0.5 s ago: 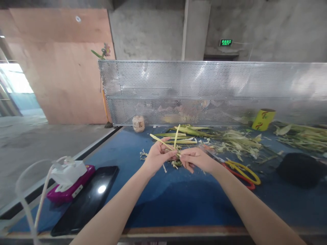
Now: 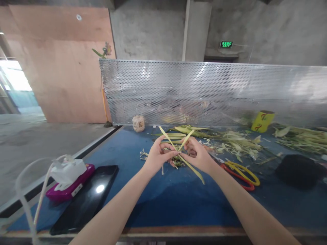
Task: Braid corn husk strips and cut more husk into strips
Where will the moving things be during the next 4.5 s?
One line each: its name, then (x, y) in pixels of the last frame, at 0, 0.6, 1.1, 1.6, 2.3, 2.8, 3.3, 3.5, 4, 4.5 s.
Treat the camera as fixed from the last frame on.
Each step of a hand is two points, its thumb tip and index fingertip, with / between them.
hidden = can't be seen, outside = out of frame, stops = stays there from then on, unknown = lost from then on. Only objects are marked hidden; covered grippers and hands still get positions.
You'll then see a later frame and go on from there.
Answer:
left hand: (179, 152)/(168, 133) (178, 150)/(170, 135) (180, 150)/(170, 138) (178, 150)/(165, 136) (175, 148)/(161, 136) (179, 148)/(176, 144) (180, 150)/(174, 141) (180, 150)/(173, 144) (178, 150)/(165, 137) (178, 150)/(161, 133)
right hand: (180, 154)/(180, 145) (179, 153)/(174, 148) (178, 151)/(176, 152) (180, 149)/(178, 152) (177, 151)/(177, 158) (177, 153)/(175, 156) (178, 151)/(177, 152) (177, 151)/(177, 153) (177, 152)/(171, 151) (182, 149)/(179, 148)

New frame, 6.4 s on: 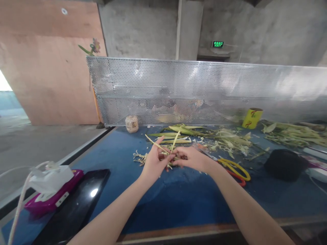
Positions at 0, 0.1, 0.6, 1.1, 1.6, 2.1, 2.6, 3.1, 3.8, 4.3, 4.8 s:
left hand: (175, 155)/(164, 137) (174, 154)/(163, 136) (170, 149)/(154, 133) (170, 147)/(151, 131) (171, 150)/(150, 132) (171, 149)/(151, 131) (174, 151)/(165, 137) (174, 154)/(161, 139) (168, 150)/(156, 139) (170, 150)/(153, 135) (171, 151)/(155, 135)
right hand: (174, 161)/(175, 163) (175, 160)/(181, 169) (174, 158)/(176, 168) (171, 154)/(172, 137) (168, 154)/(170, 159) (170, 154)/(169, 153) (172, 151)/(171, 151) (175, 147)/(173, 140) (171, 161)/(166, 159) (171, 152)/(171, 154) (170, 150)/(172, 153)

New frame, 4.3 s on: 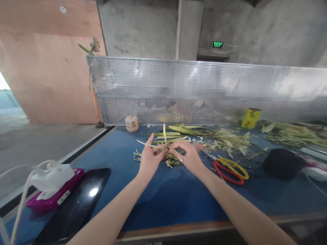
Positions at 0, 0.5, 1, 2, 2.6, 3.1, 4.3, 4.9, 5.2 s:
pale green corn husk braid with loose strip ends: (167, 149) (169, 150) (166, 152) (169, 152) (171, 151) (169, 152) (174, 153) (175, 153) (172, 152)
left hand: (170, 149)/(153, 134) (171, 151)/(155, 135) (170, 153)/(149, 140) (172, 155)/(148, 136) (174, 155)/(153, 135) (173, 154)/(151, 140) (177, 157)/(164, 139) (176, 156)/(166, 141) (175, 155)/(165, 141)
right hand: (171, 151)/(171, 153) (170, 150)/(172, 152) (173, 154)/(171, 152) (170, 153)/(173, 156) (171, 152)/(174, 149) (174, 152)/(168, 154) (175, 148)/(172, 144) (175, 152)/(169, 151) (174, 151)/(172, 152)

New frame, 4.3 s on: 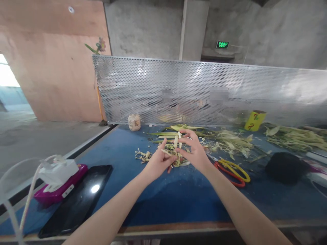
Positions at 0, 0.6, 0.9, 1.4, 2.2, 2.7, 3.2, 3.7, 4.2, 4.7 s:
pale green corn husk braid with loose strip ends: (174, 152) (175, 152) (172, 151) (171, 151) (169, 153) (166, 151) (164, 147) (165, 149) (164, 147) (169, 151)
left hand: (178, 156)/(165, 138) (176, 155)/(167, 140) (176, 155)/(166, 140) (175, 154)/(166, 141) (175, 156)/(163, 142) (170, 151)/(169, 153) (163, 148)/(165, 142) (162, 146)/(162, 140) (163, 141)/(158, 131) (173, 152)/(168, 133)
right hand: (176, 148)/(173, 143) (176, 151)/(169, 150) (174, 151)/(172, 151) (174, 155)/(169, 156) (172, 155)/(167, 156) (170, 163)/(163, 149) (173, 155)/(167, 150) (173, 158)/(167, 156) (174, 153)/(172, 147) (174, 154)/(173, 159)

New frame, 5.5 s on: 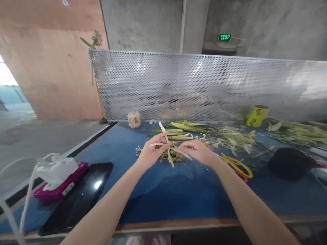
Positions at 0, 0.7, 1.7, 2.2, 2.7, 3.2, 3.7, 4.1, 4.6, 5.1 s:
pale green corn husk braid with loose strip ends: (169, 147) (175, 149) (174, 148) (174, 150) (173, 147) (175, 146) (178, 148) (175, 148) (174, 146) (175, 148)
left hand: (172, 144)/(171, 132) (179, 151)/(171, 134) (171, 143)/(161, 128) (171, 147)/(168, 133) (169, 140)/(163, 133) (178, 152)/(168, 135) (181, 158)/(175, 146) (178, 151)/(167, 133) (178, 145)/(169, 132) (179, 152)/(173, 135)
right hand: (179, 147)/(179, 155) (176, 144)/(182, 146) (171, 151)/(169, 148) (172, 147)/(173, 155) (172, 149)/(173, 154) (173, 147)/(174, 148) (176, 145)/(178, 148) (175, 145)/(171, 146) (177, 143)/(176, 146) (178, 141)/(177, 145)

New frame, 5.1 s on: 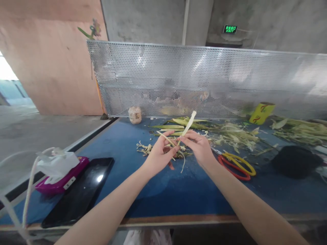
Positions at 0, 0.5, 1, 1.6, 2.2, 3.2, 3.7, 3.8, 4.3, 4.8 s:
pale green corn husk braid with loose strip ends: (178, 144) (174, 142) (173, 140) (176, 143) (176, 144) (181, 140) (180, 139) (179, 141) (176, 143) (178, 144)
left hand: (182, 148)/(175, 131) (176, 141)/(165, 124) (174, 139)/(161, 123) (176, 140)/(159, 124) (176, 139)/(154, 121) (179, 144)/(166, 123) (179, 145)/(168, 129) (179, 146)/(169, 131) (180, 143)/(170, 127) (182, 147)/(173, 125)
right hand: (181, 137)/(179, 141) (177, 143)/(181, 154) (178, 144)/(184, 155) (174, 140)/(171, 142) (173, 142)/(169, 143) (178, 140)/(178, 141) (179, 138)/(178, 140) (181, 135)/(177, 139) (181, 138)/(178, 137) (181, 138)/(186, 147)

